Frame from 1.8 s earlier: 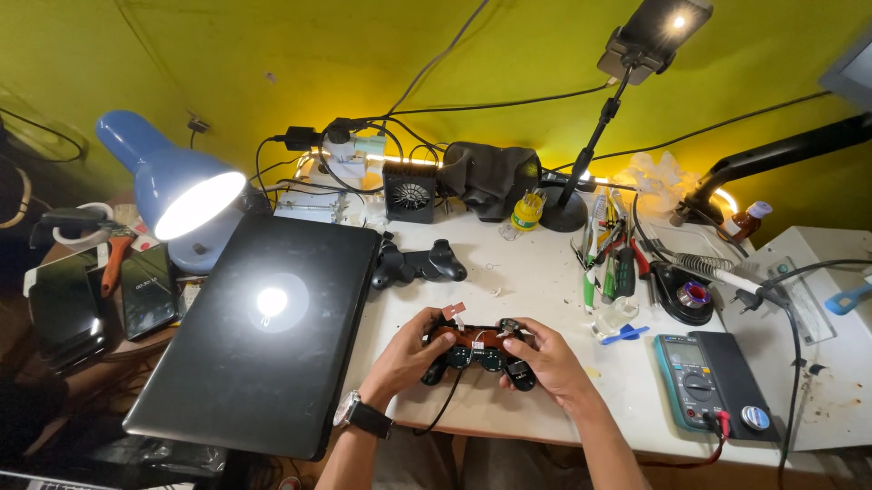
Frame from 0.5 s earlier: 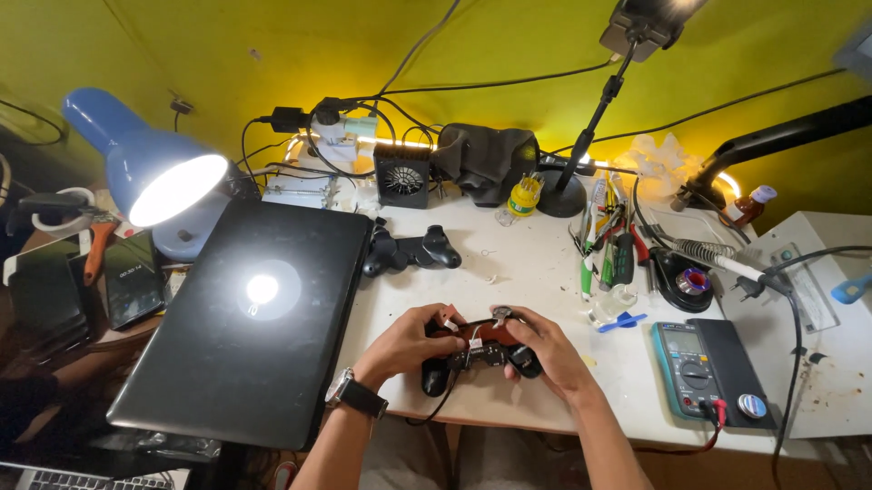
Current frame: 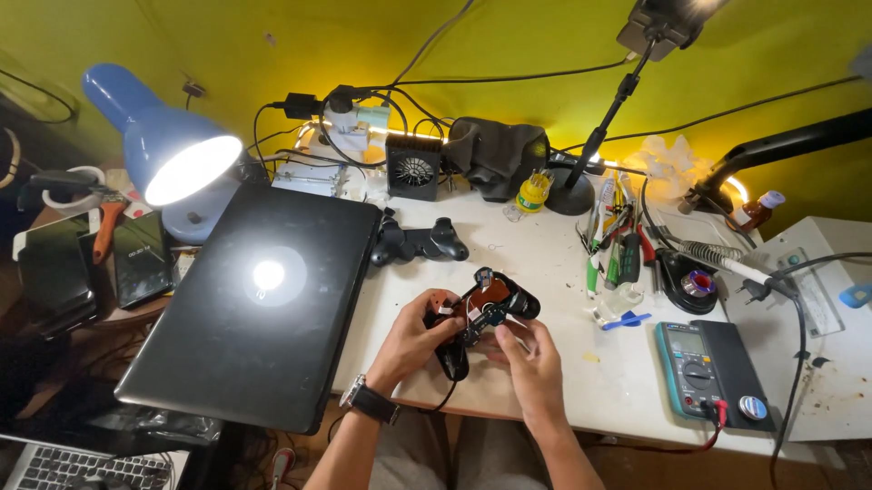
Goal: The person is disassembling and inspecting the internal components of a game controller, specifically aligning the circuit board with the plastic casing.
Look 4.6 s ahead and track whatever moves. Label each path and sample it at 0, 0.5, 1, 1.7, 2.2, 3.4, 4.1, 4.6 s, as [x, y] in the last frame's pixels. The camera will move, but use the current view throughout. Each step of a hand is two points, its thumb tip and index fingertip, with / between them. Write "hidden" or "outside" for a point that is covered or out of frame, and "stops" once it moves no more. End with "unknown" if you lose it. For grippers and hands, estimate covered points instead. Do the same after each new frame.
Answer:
opened black wired game controller with circuit board: [480, 316] [480, 317] [481, 320] [477, 313] [480, 315] [480, 320] [503, 315] [495, 325]
left hand: [462, 318]/[459, 304] [463, 325]/[466, 298] [456, 324]/[468, 299] [453, 318]/[463, 297] [455, 325]/[450, 332] [460, 331]/[465, 317] [458, 328]/[446, 296] [443, 308]/[451, 290]
right hand: [500, 329]/[504, 319] [486, 316]/[482, 310] [482, 318]/[478, 325] [466, 328]/[478, 316] [466, 331]/[492, 313] [488, 323]/[498, 313] [517, 313]/[509, 309] [511, 318]/[502, 321]

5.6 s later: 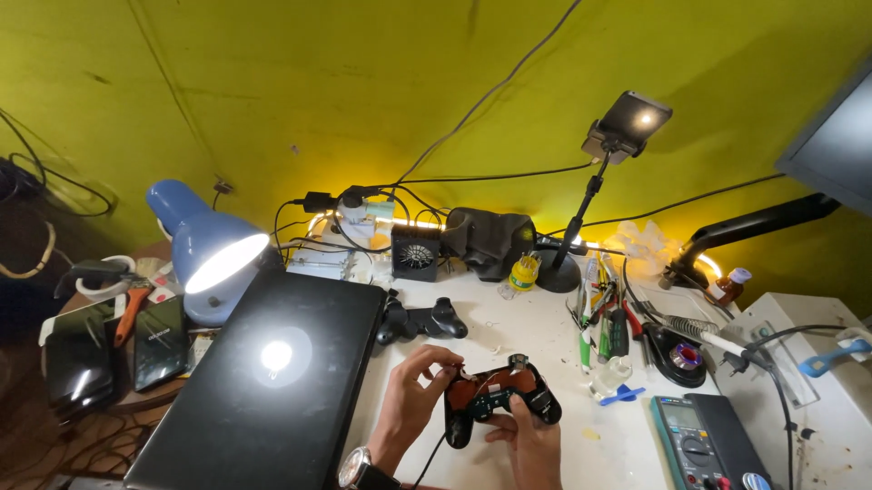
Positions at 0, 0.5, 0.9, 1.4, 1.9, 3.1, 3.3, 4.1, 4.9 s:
left hand: [452, 371]/[461, 362] [448, 383]/[455, 385] [448, 381]/[453, 379] [454, 378]/[456, 379] [465, 380]/[453, 352] [453, 379]/[451, 373] [451, 381]/[456, 374] [452, 387]/[453, 383] [441, 384]/[444, 376]

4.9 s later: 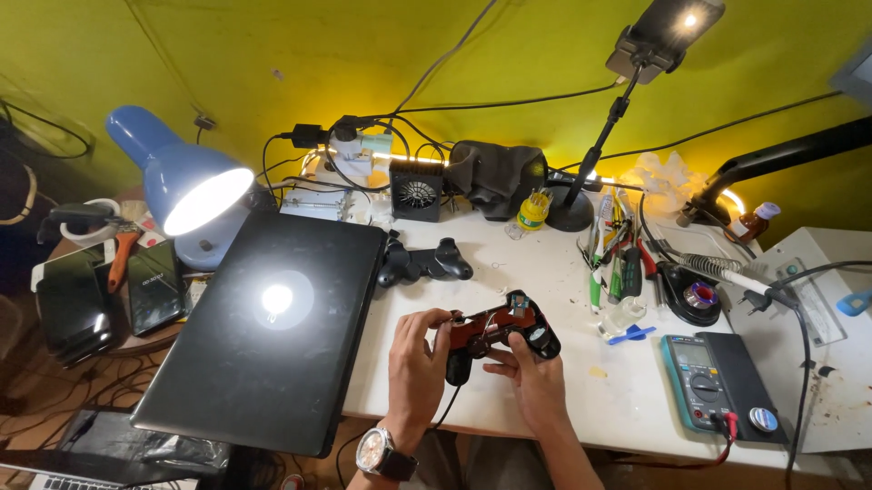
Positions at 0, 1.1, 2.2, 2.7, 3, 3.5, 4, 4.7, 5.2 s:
left hand: [445, 326]/[449, 318] [450, 323]/[455, 314] [454, 326]/[455, 318] [454, 326]/[458, 318] [453, 324]/[456, 318] [463, 333]/[470, 325] [466, 336]/[473, 329] [453, 336]/[459, 332] [454, 332]/[459, 324]
right hand: [513, 335]/[504, 322] [513, 333]/[507, 325] [516, 335]/[510, 321] [517, 333]/[510, 321] [515, 334]/[509, 322] [524, 334]/[520, 315] [524, 332]/[520, 313] [519, 337]/[516, 327] [519, 335]/[514, 327]

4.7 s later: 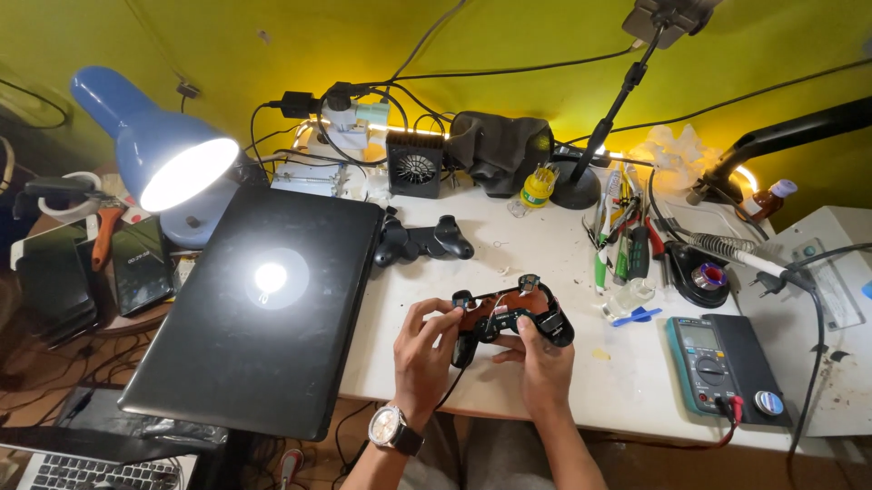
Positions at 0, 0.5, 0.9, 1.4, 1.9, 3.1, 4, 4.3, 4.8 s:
left hand: [453, 319]/[459, 314] [453, 314]/[458, 306] [452, 311]/[456, 304] [447, 306]/[453, 297] [445, 306]/[449, 296] [447, 319]/[452, 311] [447, 310]/[454, 303] [449, 310]/[456, 303] [457, 307]/[452, 293]

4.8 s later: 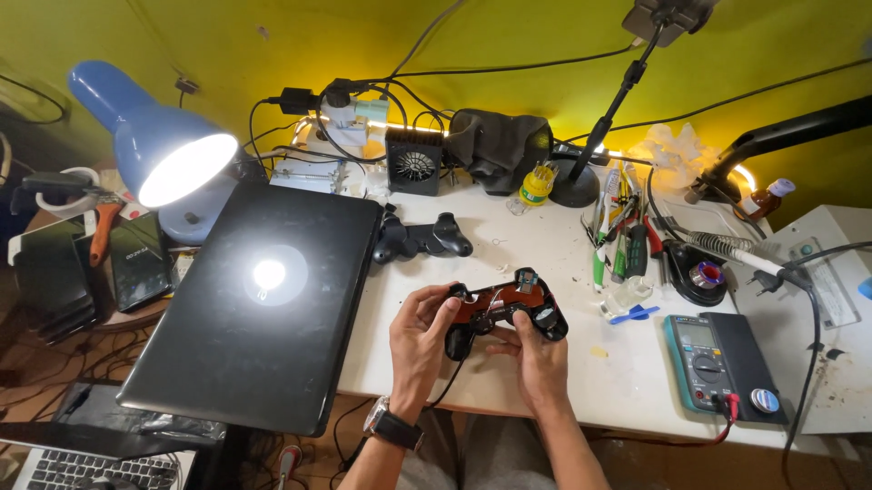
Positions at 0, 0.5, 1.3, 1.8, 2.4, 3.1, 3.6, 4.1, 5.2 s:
opened black wired game controller with circuit board: [501, 309] [501, 308] [498, 310] [504, 331] stops
left hand: [455, 303]/[450, 289] [463, 302]/[454, 283] [456, 306]/[464, 290] [467, 310]/[480, 291] [469, 314]/[483, 295] stops
right hand: [517, 313]/[511, 299] [515, 314]/[508, 296] [509, 314]/[490, 331] [555, 315]/[553, 294] [550, 320]/[548, 307] [546, 326]/[546, 315] [555, 323]/[552, 312] [544, 326]/[544, 295] [548, 331]/[541, 312]

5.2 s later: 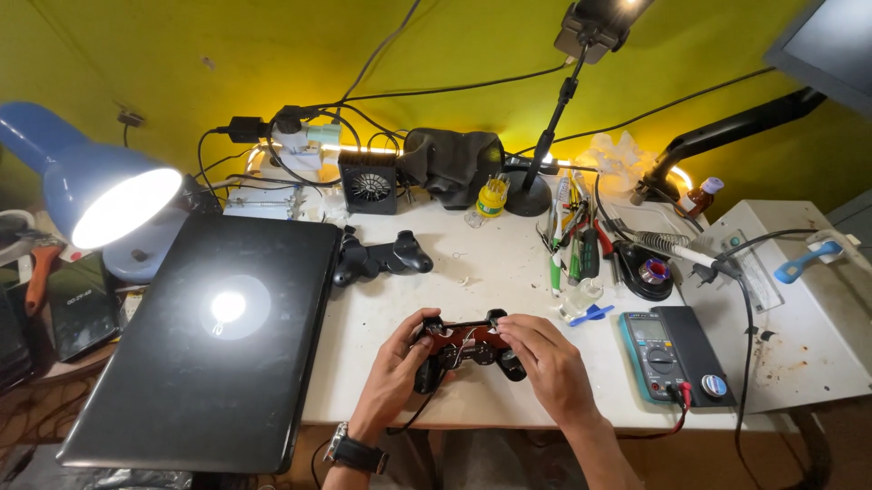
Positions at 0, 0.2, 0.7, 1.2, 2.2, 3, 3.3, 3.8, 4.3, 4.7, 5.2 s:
opened black wired game controller with circuit board: [467, 344] [468, 348] [472, 347] [470, 345] [474, 346] [458, 329] [461, 329] [460, 328] [461, 347] [463, 346] [454, 323]
left hand: [428, 337]/[440, 311] [430, 336]/[442, 312] [428, 337]/[434, 312] [430, 335]/[438, 311] [441, 331]/[452, 305] [430, 327]/[428, 308] [444, 339]/[432, 300] [441, 341]/[424, 308] [422, 349]/[428, 335] [423, 352]/[430, 334] [438, 339]/[419, 304]
right hand: [507, 341]/[500, 322] [507, 339]/[500, 321] [513, 337]/[505, 323] [508, 330]/[500, 324] [510, 327]/[496, 321] [478, 336]/[491, 303] [480, 338]/[501, 307] [476, 344]/[500, 305] [485, 354]/[506, 352] [487, 351]/[506, 348] [482, 337]/[501, 298]

